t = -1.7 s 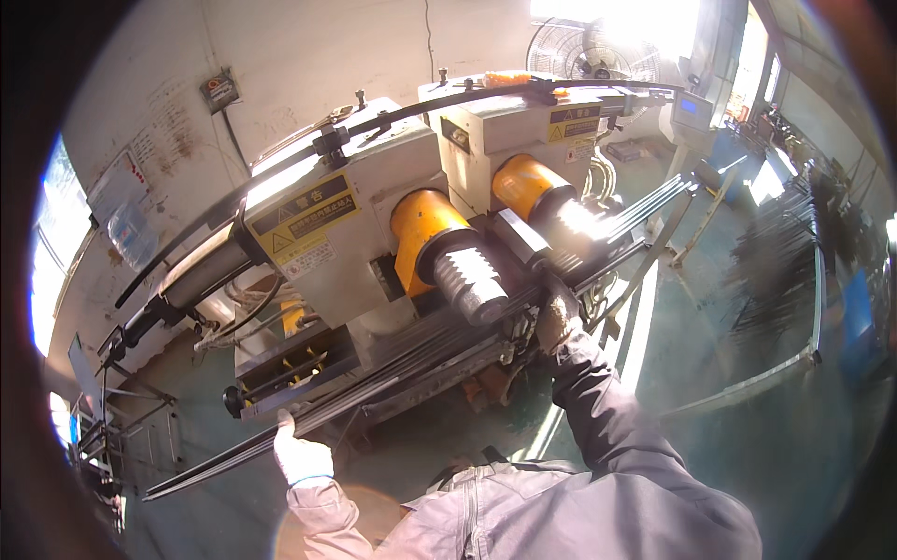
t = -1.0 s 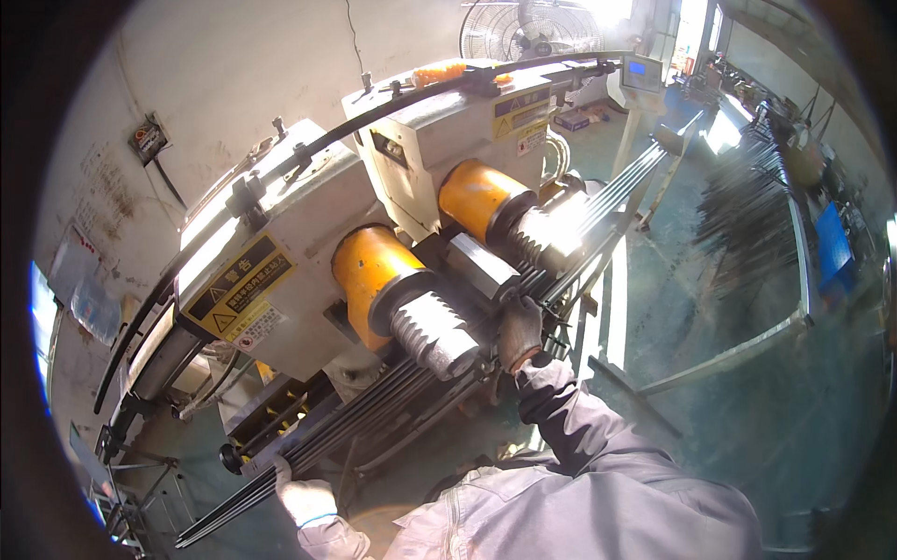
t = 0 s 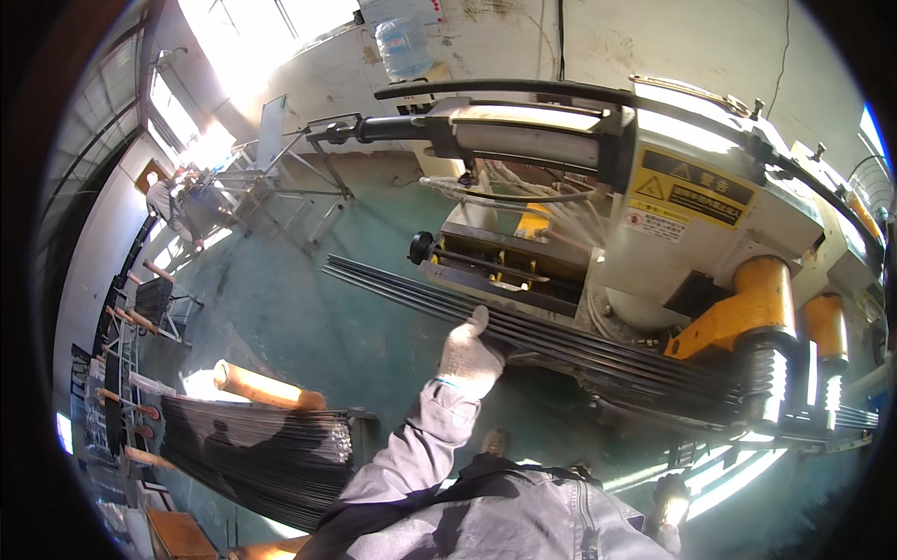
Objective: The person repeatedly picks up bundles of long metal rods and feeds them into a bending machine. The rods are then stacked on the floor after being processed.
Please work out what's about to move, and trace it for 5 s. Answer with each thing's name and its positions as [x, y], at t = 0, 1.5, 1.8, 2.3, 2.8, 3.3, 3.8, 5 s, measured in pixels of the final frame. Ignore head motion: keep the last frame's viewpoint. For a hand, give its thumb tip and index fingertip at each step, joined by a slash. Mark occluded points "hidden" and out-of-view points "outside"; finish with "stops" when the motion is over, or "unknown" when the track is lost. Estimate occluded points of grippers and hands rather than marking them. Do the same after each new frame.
bundle of long metal rods: [729, 392] [777, 402] [777, 402] [777, 402] [774, 403] [797, 427] [799, 442] [785, 428]
left hand: [478, 308]/[496, 302] [452, 344]/[457, 341] [510, 370]/[513, 362] [492, 322]/[521, 309] [486, 288]/[501, 279] [636, 209]/[622, 192] [807, 112]/[793, 82] [870, 218]/[860, 212]
right hand: [670, 474]/[664, 480] [668, 471]/[666, 475] [670, 467]/[667, 471] [749, 446]/[747, 437] [791, 397]/[775, 384] [780, 378]/[780, 366] [793, 375]/[794, 364] [795, 384]/[793, 375]

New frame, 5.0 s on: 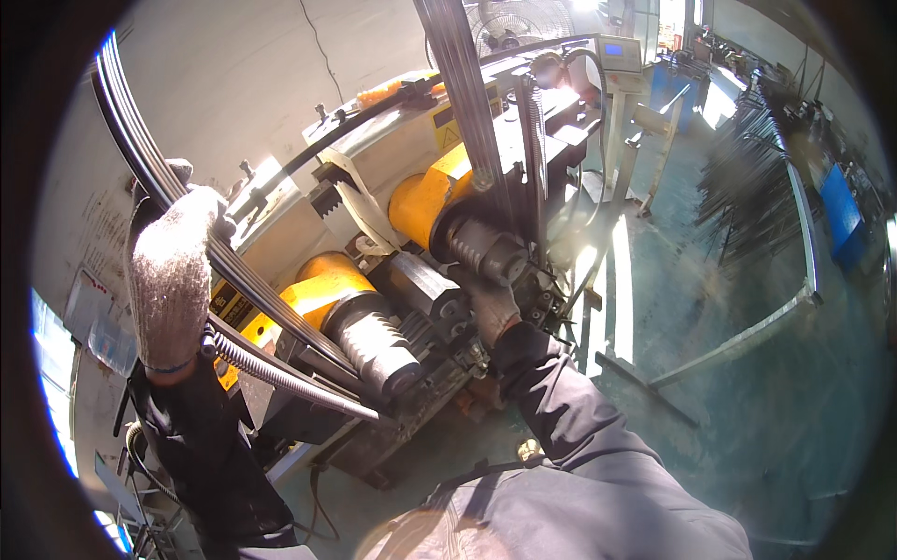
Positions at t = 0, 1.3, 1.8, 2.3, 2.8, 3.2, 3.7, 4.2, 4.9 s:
bundle of long metal rods: [446, 336] [448, 322] [449, 315] [464, 318] [744, 375] [825, 291] hidden hidden hidden
left hand: [204, 216]/[214, 214] [179, 265]/[171, 237] [181, 262]/[176, 242] [183, 250]/[176, 225] outside/[279, 547] [618, 469]/[625, 459] [679, 434]/[670, 428] outside unknown
right hand: [455, 277]/[452, 270] [461, 303]/[449, 292] [454, 295]/[454, 288] [446, 297]/[444, 290] [688, 358]/[686, 358] [822, 279]/[824, 274] [780, 248]/[776, 245] [644, 453]/[637, 447] outside

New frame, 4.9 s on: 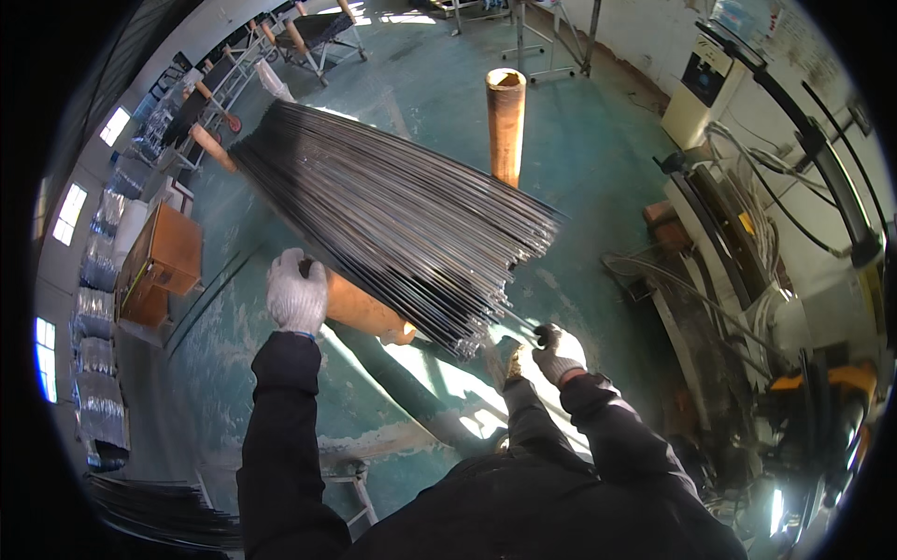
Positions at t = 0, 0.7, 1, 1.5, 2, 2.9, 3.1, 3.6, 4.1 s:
bundle of long metal rods: hidden hidden hidden [377, 217] [445, 301] [794, 424] [807, 433] [819, 449] [805, 449]
left hand: [316, 264]/[303, 255] [322, 270]/[306, 254] [323, 274]/[306, 256] [374, 270]/[361, 259] [442, 286]/[454, 289] [813, 269]/[814, 270] [787, 214]/[790, 218] [783, 273]/[784, 280] [776, 232]/[776, 241]
right hand: [536, 349]/[538, 333] [467, 297]/[478, 282] [468, 296]/[477, 287] [489, 294]/[511, 294] [650, 485]/[658, 481] [773, 496]/[773, 492] [791, 493]/[795, 491] [815, 468]/[809, 463] [793, 460]/[793, 461]

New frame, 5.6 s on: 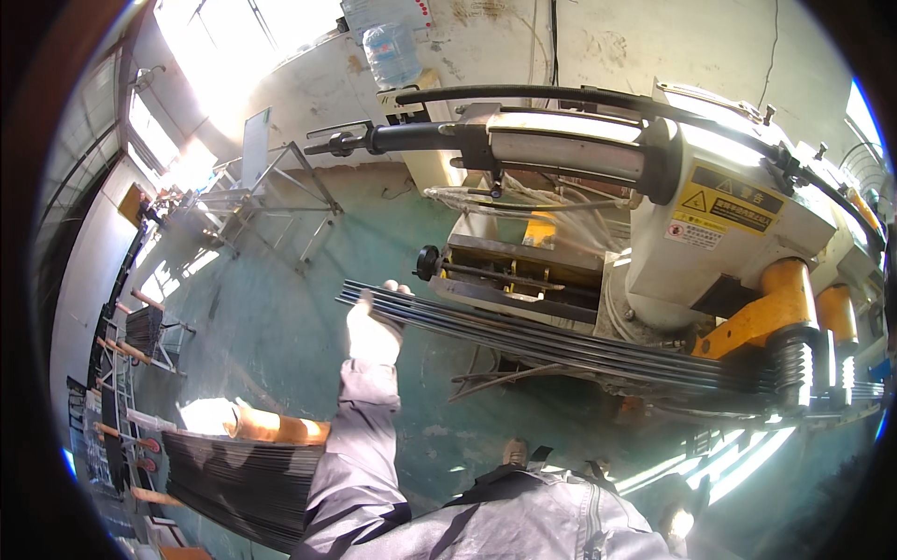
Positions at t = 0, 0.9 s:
bundle of long metal rods: [729, 381] [768, 419]
left hand: [365, 288]/[382, 287] [325, 304]/[351, 293]
right hand: [681, 496]/[672, 503] [675, 466]/[667, 475]

